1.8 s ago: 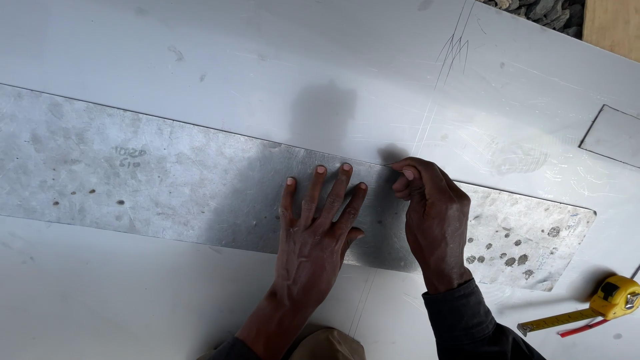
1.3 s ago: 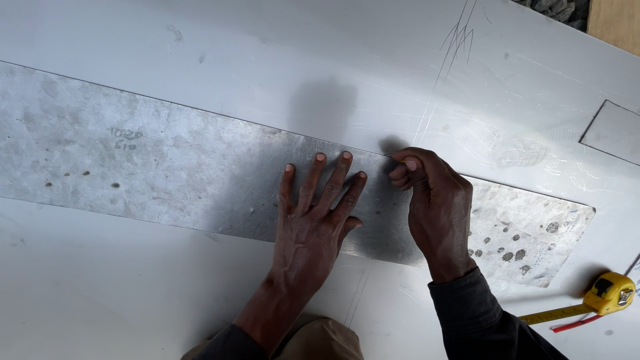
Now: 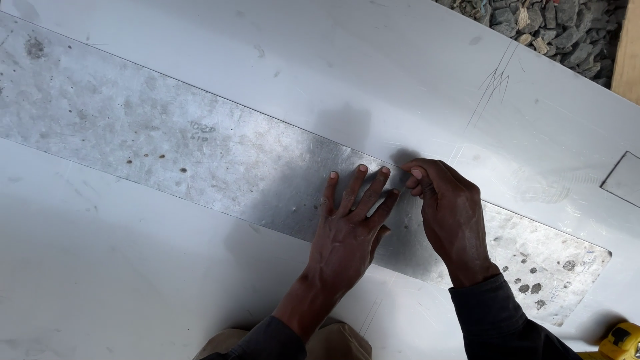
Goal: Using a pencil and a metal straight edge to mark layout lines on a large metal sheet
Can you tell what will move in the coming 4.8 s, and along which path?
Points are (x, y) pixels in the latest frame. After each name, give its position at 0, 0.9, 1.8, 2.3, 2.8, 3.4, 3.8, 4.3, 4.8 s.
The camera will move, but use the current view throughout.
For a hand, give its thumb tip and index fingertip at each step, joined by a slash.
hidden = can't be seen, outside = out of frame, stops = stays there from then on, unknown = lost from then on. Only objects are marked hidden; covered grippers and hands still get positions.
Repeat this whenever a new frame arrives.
long metal straight edge: (220, 155) (211, 155) (156, 115) (155, 118) (153, 116) (216, 152) (206, 156) (214, 151) (223, 158)
short yellow pencil: (400, 168) (286, 130) (60, 41) outside outside (210, 102) (323, 146) (446, 179) (443, 193)
left hand: (384, 228)/(398, 191) (250, 174)/(171, 116) (242, 171)/(164, 109) (233, 164)/(166, 108) (229, 163)/(163, 108) (237, 172)/(169, 114) (240, 176)/(175, 118) (238, 173)/(168, 117) (201, 158)/(177, 129)
right hand: (423, 173)/(404, 170) (305, 130)/(291, 134) (58, 30)/(70, 48) outside outside (217, 98)/(226, 113) (337, 148)/(335, 151) (427, 212)/(437, 183) (413, 219)/(434, 192)

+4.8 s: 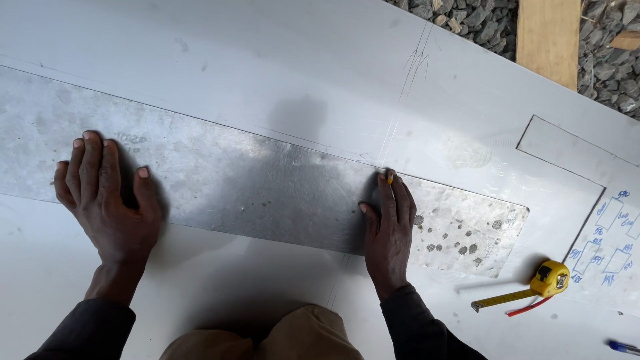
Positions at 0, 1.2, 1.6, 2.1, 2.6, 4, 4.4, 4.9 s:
long metal straight edge: (165, 168) (147, 167) (137, 167) (147, 167) (147, 170) (140, 163) (90, 158) (75, 162)
short yellow pencil: (389, 177) (388, 184) (389, 181) (394, 182) (383, 182) (151, 113) outside outside
left hand: (141, 170)/(109, 143) (111, 174)/(76, 142) outside (3, 177)/outside (4, 177)/outside (6, 175)/outside (10, 171)/outside (13, 171)/outside
right hand: (365, 205)/(381, 177) (357, 210)/(380, 181) (358, 206)/(381, 179) (365, 206)/(388, 178) (355, 210)/(376, 181) (157, 111)/(156, 112) outside outside

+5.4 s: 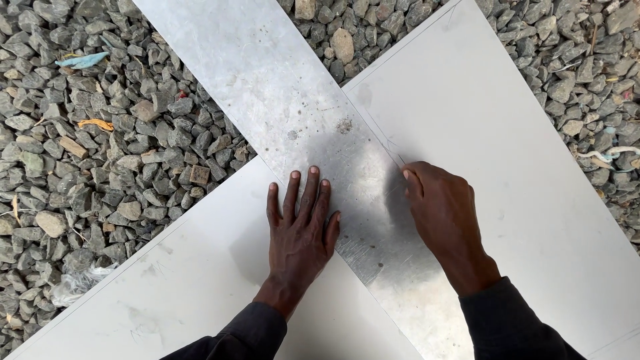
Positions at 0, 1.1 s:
short yellow pencil: (403, 166) (343, 91)
right hand: (406, 167)/(400, 169) (350, 89)/(340, 94)

